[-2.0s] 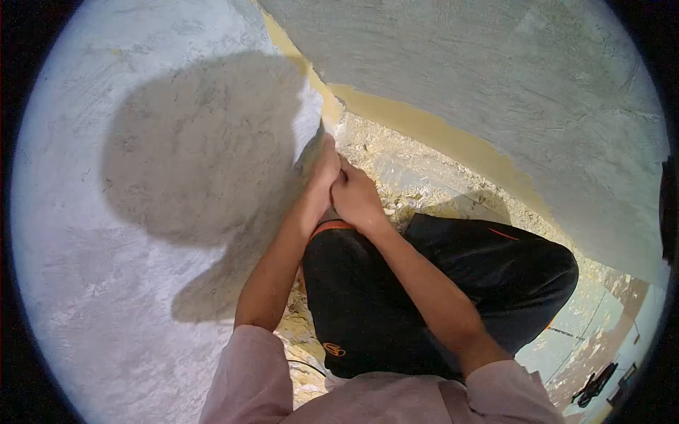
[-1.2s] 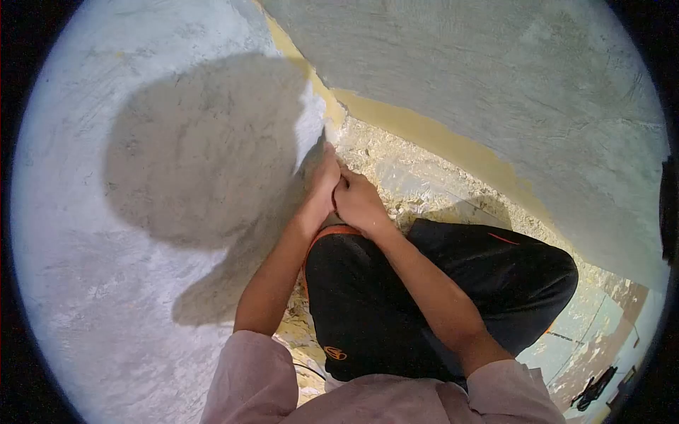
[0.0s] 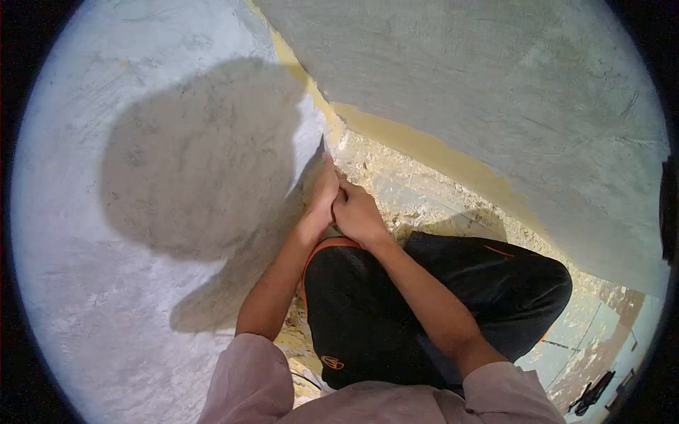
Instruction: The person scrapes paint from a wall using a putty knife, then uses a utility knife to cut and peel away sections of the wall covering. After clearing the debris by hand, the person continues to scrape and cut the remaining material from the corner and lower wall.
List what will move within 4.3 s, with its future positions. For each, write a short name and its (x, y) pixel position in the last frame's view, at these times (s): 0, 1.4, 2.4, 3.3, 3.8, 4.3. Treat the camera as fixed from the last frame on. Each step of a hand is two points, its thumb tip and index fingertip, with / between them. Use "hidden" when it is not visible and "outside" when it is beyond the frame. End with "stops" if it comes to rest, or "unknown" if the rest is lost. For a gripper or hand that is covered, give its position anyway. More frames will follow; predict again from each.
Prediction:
left hand: (325, 151)/(345, 167) (327, 143)/(346, 159) (336, 145)/(347, 164) (330, 141)/(339, 152) (328, 141)/(347, 156) (324, 146)/(347, 162)
right hand: (336, 188)/(335, 171) (341, 183)/(338, 164) stops

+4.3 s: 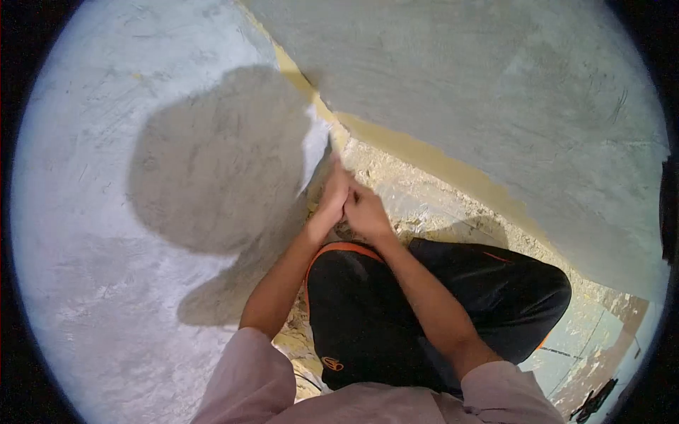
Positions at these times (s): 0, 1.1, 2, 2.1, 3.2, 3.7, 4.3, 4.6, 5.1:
putty knife with black and yellow handle: (343, 172) (339, 163) (344, 162) (347, 161) (504, 235) (488, 216) (484, 220) (468, 212) (435, 187)
left hand: (327, 154)/(351, 169) (328, 141)/(347, 156) (333, 141)/(349, 159) (337, 137)/(347, 153) (491, 198)/(509, 209) (473, 183)/(493, 195) (466, 180)/(489, 199) (454, 180)/(477, 194) (411, 155)/(443, 166)
right hand: (348, 190)/(344, 173) (347, 183)/(342, 164) (349, 181)/(346, 164) (351, 183)/(347, 168) (518, 261)/(513, 241) (502, 239)/(498, 219) (491, 239)/(489, 218) (477, 241)/(473, 217) (450, 216)/(449, 196)

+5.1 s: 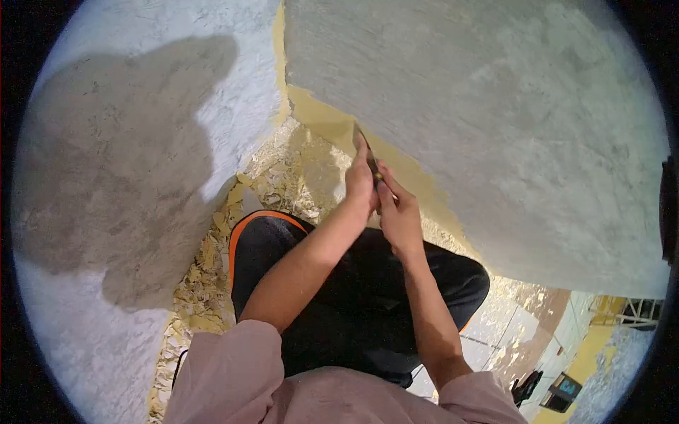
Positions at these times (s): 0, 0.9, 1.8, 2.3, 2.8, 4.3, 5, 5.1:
putty knife with black and yellow handle: (373, 166) (385, 176) (373, 164) (370, 169) (423, 206) (409, 199) (427, 216) (430, 215)
left hand: (357, 135)/(382, 150) (372, 143)/(385, 167) (357, 131)/(373, 156) (359, 137)/(373, 156) (414, 172)/(431, 185) (400, 170)/(415, 190) (420, 186)/(435, 203) (422, 187)/(436, 205)
right hand: (385, 192)/(384, 177) (397, 204)/(397, 184) (380, 183)/(381, 164) (377, 193)/(377, 172) (433, 224)/(429, 207) (419, 220)/(418, 202) (434, 236)/(431, 218) (435, 238)/(432, 221)

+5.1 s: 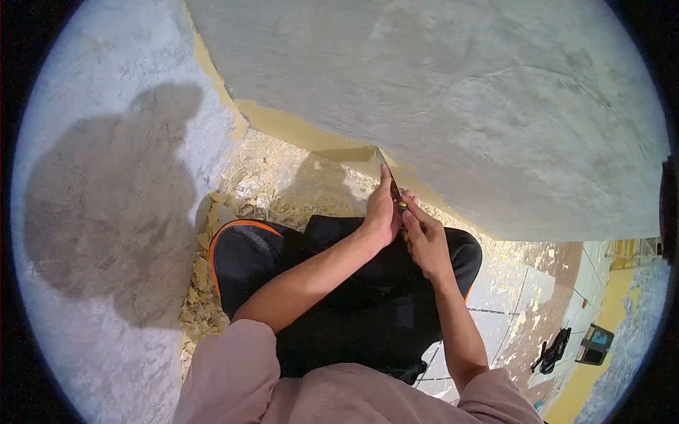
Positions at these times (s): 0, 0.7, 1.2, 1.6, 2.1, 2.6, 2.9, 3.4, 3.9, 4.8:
putty knife with black and yellow handle: (396, 193) (381, 188) (357, 172) (321, 154) (300, 154) (277, 136) (284, 135) (344, 166) (345, 174) (292, 142)
left hand: (381, 166)/(402, 181) (362, 157)/(384, 174) (329, 144)/(357, 157) (298, 127)/(324, 137) (287, 125)/(311, 132) (266, 118)/(289, 124) (262, 114)/(289, 120) (324, 142)/(348, 154) (328, 142)/(347, 158) (272, 121)/(291, 127)
right hand: (405, 215)/(400, 199) (391, 208)/(387, 191) (366, 190)/(362, 177) (335, 170)/(334, 154) (301, 169)/(300, 152) (284, 152)/(283, 139) (294, 151)/(291, 137) (354, 186)/(352, 171) (353, 195)/(353, 179) (307, 155)/(304, 142)

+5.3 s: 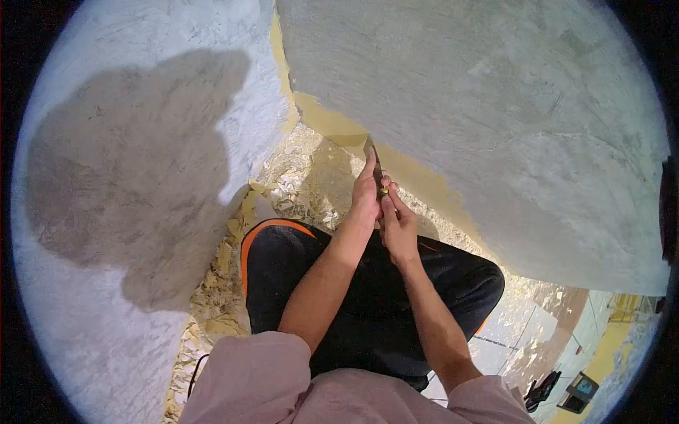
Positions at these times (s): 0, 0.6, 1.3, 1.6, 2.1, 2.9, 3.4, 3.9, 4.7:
putty knife with black and yellow handle: (379, 178) (360, 160) (365, 161) (378, 172) (354, 160) (332, 137) (329, 134) (328, 132) (450, 215)
left hand: (369, 145)/(383, 156) (345, 129)/(363, 142) (349, 132)/(368, 149) (364, 136)/(382, 157) (339, 131)/(360, 146) (320, 113)/(340, 127) (313, 107)/(333, 121) (313, 107)/(334, 117) (432, 184)/(448, 203)
right hand: (386, 199)/(386, 190) (374, 181)/(370, 169) (376, 181)/(375, 168) (385, 194)/(385, 181) (363, 179)/(362, 165) (343, 157)/(343, 147) (335, 152)/(335, 141) (335, 150)/(335, 140) (458, 251)/(455, 229)

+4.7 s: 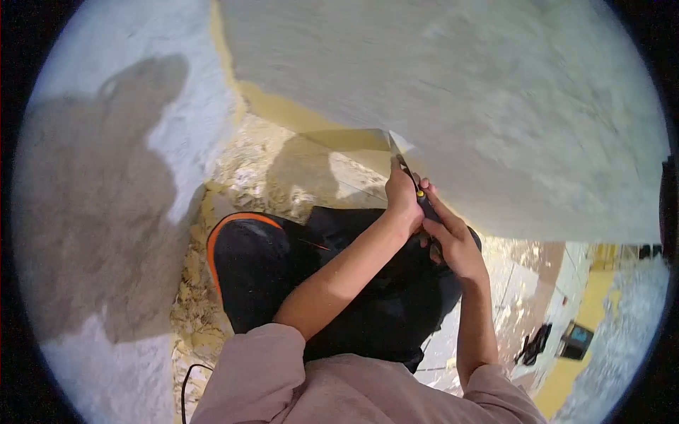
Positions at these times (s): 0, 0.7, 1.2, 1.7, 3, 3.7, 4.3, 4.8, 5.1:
putty knife with black and yellow handle: (415, 184) (444, 225) (440, 210) (449, 217) (428, 212) (445, 218) (441, 220) (439, 214) (441, 214)
left hand: (393, 156)/(411, 173) (456, 208)/(447, 210) (456, 196)/(455, 194) (465, 205)/(465, 201) (440, 202)/(442, 197) (457, 204)/(461, 198) (455, 207)/(459, 201) (450, 204)/(449, 200) (453, 200)/(454, 194)
right hand: (430, 221)/(423, 198) (521, 289)/(515, 292) (558, 285)/(542, 303) (549, 306)/(530, 317) (450, 243)/(459, 262) (456, 289)/(466, 293) (456, 265)/(463, 270) (432, 260)/(443, 261) (464, 311)/(479, 318)

